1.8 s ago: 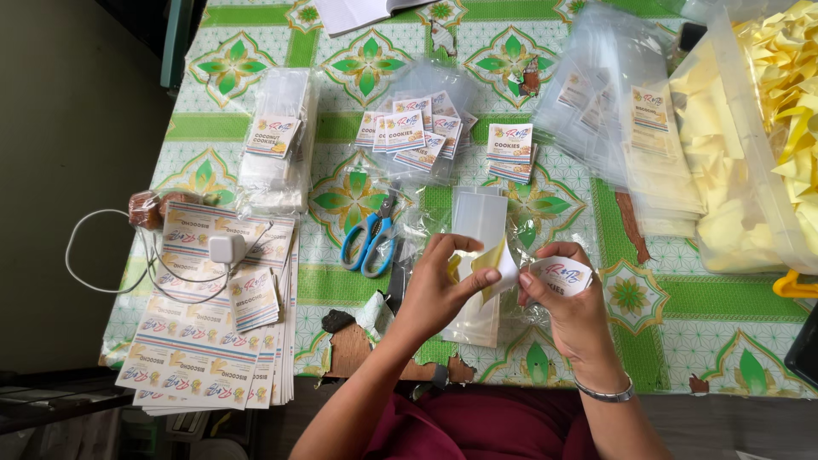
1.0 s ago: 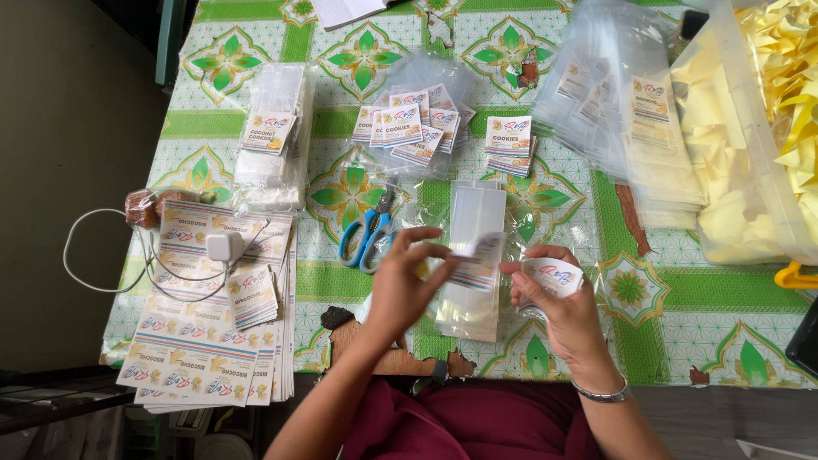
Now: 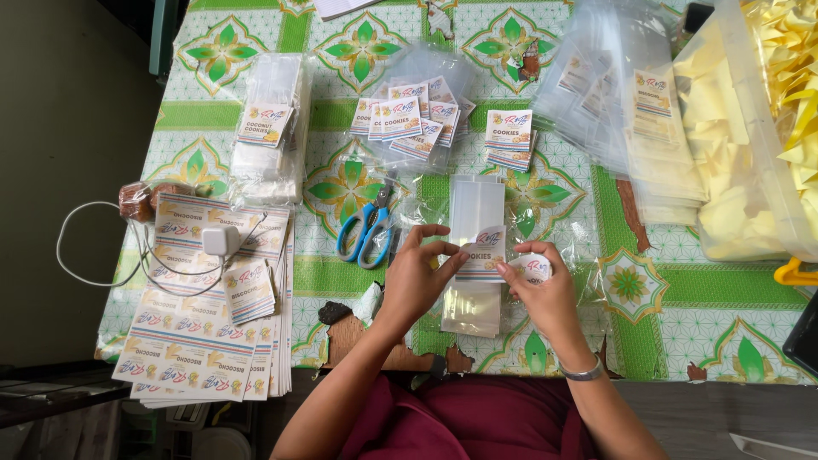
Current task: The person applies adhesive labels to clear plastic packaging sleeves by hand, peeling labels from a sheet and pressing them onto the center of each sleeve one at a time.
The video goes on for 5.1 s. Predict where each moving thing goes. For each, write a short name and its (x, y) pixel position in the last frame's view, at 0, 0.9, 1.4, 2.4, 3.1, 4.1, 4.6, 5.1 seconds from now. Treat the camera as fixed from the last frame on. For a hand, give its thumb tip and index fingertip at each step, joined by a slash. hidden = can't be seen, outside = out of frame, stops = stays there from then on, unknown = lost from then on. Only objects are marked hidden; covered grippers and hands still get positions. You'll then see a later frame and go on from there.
stack of cookie labels: (530, 270) hidden hidden hidden hidden (523, 288) (535, 294) (533, 286)
cookie label sticker: (481, 257) (474, 262) (469, 263) (450, 218) (416, 152) (409, 113) stops
clear plastic sleeve: (476, 256) (476, 256) (469, 261) (449, 226) (416, 149) (410, 108) stops
crumpled yellow backing paper: hidden hidden hidden (393, 237) (362, 171) (426, 240) (464, 282) (452, 292)
left hand: (464, 260)/(456, 255) (454, 231)/(442, 208) (457, 283)/(437, 282) (418, 232)/(417, 226) (384, 160)/(379, 164) (461, 303)/(444, 258) (507, 289)/(490, 270) (490, 290)/(495, 278)
right hand: (500, 270)/(515, 254) (487, 284)/(490, 255) (482, 293)/(495, 252) (494, 290)/(506, 256) (494, 285)/(505, 255) (504, 283)/(507, 262) (510, 297)/(508, 265) (506, 287)/(505, 267)

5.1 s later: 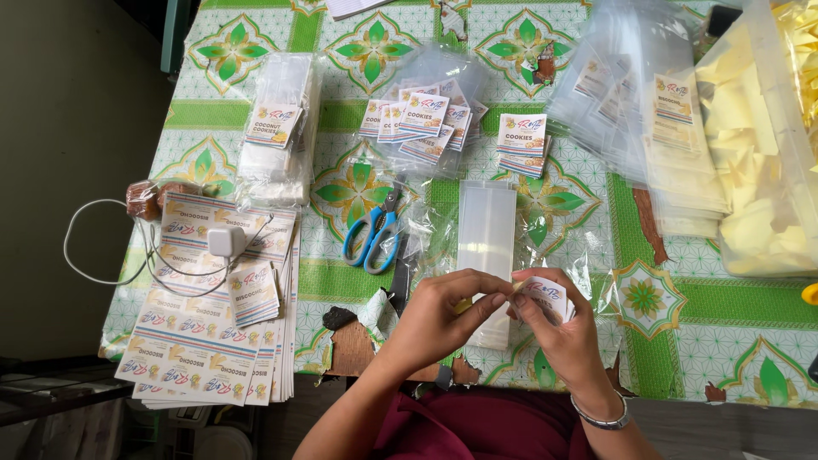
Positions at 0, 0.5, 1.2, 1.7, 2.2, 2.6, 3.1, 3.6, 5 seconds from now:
stack of cookie labels: (546, 299) (531, 315) (534, 310) (533, 305) (541, 301) stops
left hand: (502, 303)/(507, 291) (493, 315)/(485, 307) (489, 308)/(486, 302) (491, 306)/(491, 296) (496, 301)/(494, 293) (496, 300)/(495, 293) (497, 299)/(495, 288) (500, 299)/(494, 290) (503, 286)/(499, 275)
right hand: (518, 299)/(517, 278) (503, 316)/(500, 302) (501, 306)/(505, 292) (501, 302)/(506, 289) (509, 299)/(513, 285) (508, 298)/(515, 285) (509, 295)/(516, 284) (511, 296)/(519, 285) (511, 290)/(527, 269)

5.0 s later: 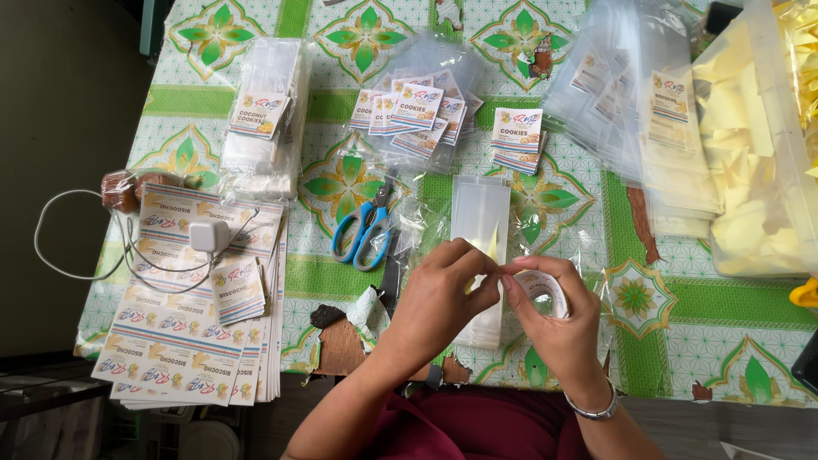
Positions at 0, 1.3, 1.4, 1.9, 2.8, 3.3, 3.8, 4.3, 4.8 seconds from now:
stack of cookie labels: (539, 291) (529, 278) (532, 279) (534, 278) hidden hidden (550, 280) (560, 279) (563, 283)
cookie label sticker: (524, 271) (478, 267) (480, 267) (480, 267) (474, 261) (474, 260) (453, 229) (398, 110) (398, 110)
clear plastic sleeve: (479, 245) (479, 245) (479, 245) (479, 245) (479, 245) (478, 266) (454, 232) (400, 106) (400, 106)
crumpled yellow backing paper: hidden hidden hidden hidden hidden hidden hidden (454, 251) (479, 278)
left hand: (496, 282)/(493, 270) (463, 267)/(457, 261) (462, 268)/(458, 261) (462, 268)/(459, 262) (458, 272)/(450, 250) (464, 265)/(436, 249) (434, 232)/(426, 233) (492, 225)/(494, 219) (525, 274)/(511, 262)
right hand: (505, 285)/(521, 263) (501, 275)/(516, 262) (500, 276)/(516, 259) (501, 278)/(517, 259) (495, 287)/(492, 258) (493, 284)/(497, 250) (532, 273)/(528, 252) (534, 274)/(532, 246) (527, 280)/(536, 255)

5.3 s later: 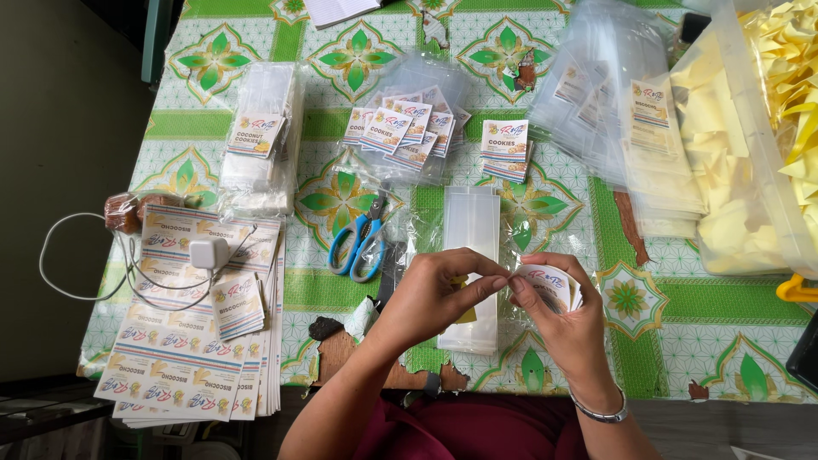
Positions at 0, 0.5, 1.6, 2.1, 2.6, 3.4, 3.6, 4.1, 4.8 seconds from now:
stack of cookie labels: (550, 287) (550, 291) (547, 292) (541, 292) (532, 299) (547, 292) (553, 293) (543, 296) (547, 288)
cookie label sticker: hidden hidden hidden hidden (520, 284) (482, 291) (308, 270) (416, 240) (487, 298)
crumpled yellow backing paper: (461, 300) (468, 304) (464, 291) (468, 290) (456, 297) (435, 311) (374, 276) (396, 272) (400, 275)
yellow backing paper square: hidden hidden hidden hidden hidden (461, 289) (315, 256) (413, 235) (395, 303)
left hand: (503, 285)/(503, 279) (505, 290)/(500, 287) (498, 292)/(492, 283) (494, 296)/(488, 285) (491, 284)/(481, 280) (443, 285)/(444, 280) (360, 250)/(370, 248) (417, 263)/(403, 254) (352, 291)/(362, 293)
right hand: (518, 283)/(524, 262) (515, 287)/(526, 272) (509, 292)/(521, 273) (506, 295)/(518, 274) (500, 295)/(516, 271) (509, 299)/(519, 276) (520, 301)/(525, 278) (503, 290)/(520, 264) (523, 292)/(526, 267)

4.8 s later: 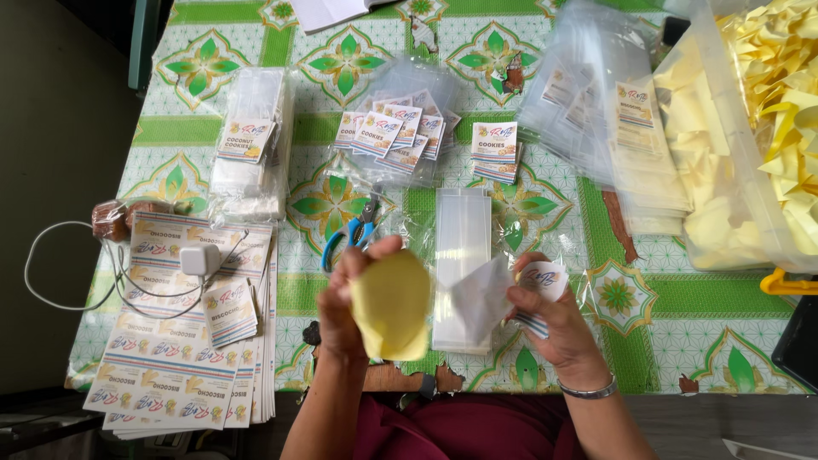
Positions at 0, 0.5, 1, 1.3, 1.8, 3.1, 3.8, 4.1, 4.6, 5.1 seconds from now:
stack of cookie labels: (541, 286) (566, 291) (595, 295) (577, 294) (524, 276) (508, 279) (512, 282) (504, 283) (515, 281) (525, 278)
cookie label sticker: (482, 298) (519, 274) (546, 277) (529, 277) (491, 260) (463, 276) (464, 283) (463, 284) (461, 276) (446, 270)
crumpled yellow backing paper: (396, 277) (399, 279) (495, 430) (462, 366) hidden hidden hidden hidden hidden (406, 269)
yellow backing paper square: (391, 304) (441, 287) (455, 332) (463, 357) hidden hidden hidden hidden hidden hidden
left hand: (349, 293)/(359, 295) (413, 285)/(407, 276) (498, 439)/(505, 445) (492, 372)/(488, 347) (471, 280)/(469, 273) (450, 277)/(438, 275) (451, 281)/(438, 281) (451, 284)/(439, 280) (436, 233)/(420, 216) (433, 270)/(425, 273)
right hand: (517, 291)/(519, 267) (542, 281)/(546, 262) (570, 283)/(572, 264) (552, 283)/(555, 264) (498, 270)/(505, 252) (478, 279)/(493, 265) (483, 287)/(503, 267) (479, 288)/(498, 266) (475, 291)/(468, 269) (509, 277)/(508, 258)

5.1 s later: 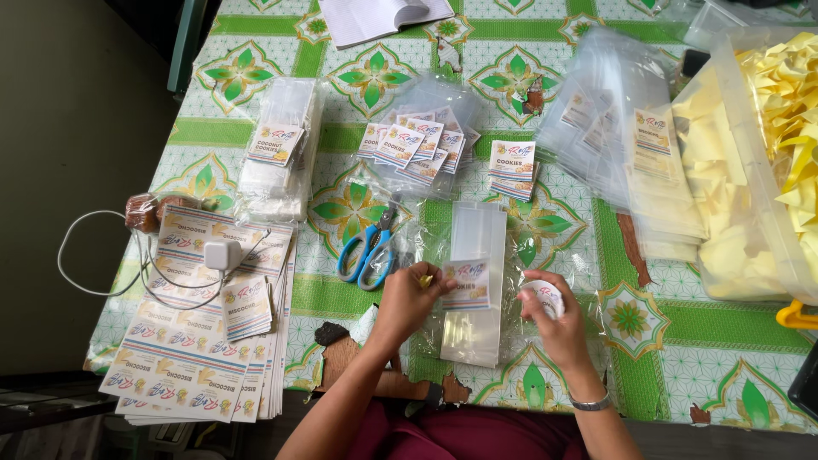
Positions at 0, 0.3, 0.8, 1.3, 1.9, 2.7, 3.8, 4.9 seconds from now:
stack of cookie labels: (543, 298) (548, 304) (527, 310) (538, 311) (534, 316) (537, 316) (547, 309) (539, 307)
cookie label sticker: (465, 284) (423, 149) (402, 122) stops
clear plastic sleeve: (468, 280) (423, 149) (402, 121) stops
crumpled yellow backing paper: (426, 280) (433, 285) (447, 297) (466, 312) (469, 310) (465, 315) (469, 302) (470, 294)
left hand: (452, 282)/(443, 285) (406, 153)/(383, 149) (508, 301)/(496, 293) (505, 311)/(499, 298) (503, 307)/(497, 299) (496, 315)/(491, 309) (502, 301)/(499, 292) (490, 294)/(486, 287)
right hand: (527, 295)/(528, 276) (535, 297)/(530, 281) (505, 309)/(505, 287) (512, 310)/(513, 291) (513, 313)/(510, 293) (506, 315)/(515, 298) (518, 302)/(524, 292) (510, 307)/(542, 276)

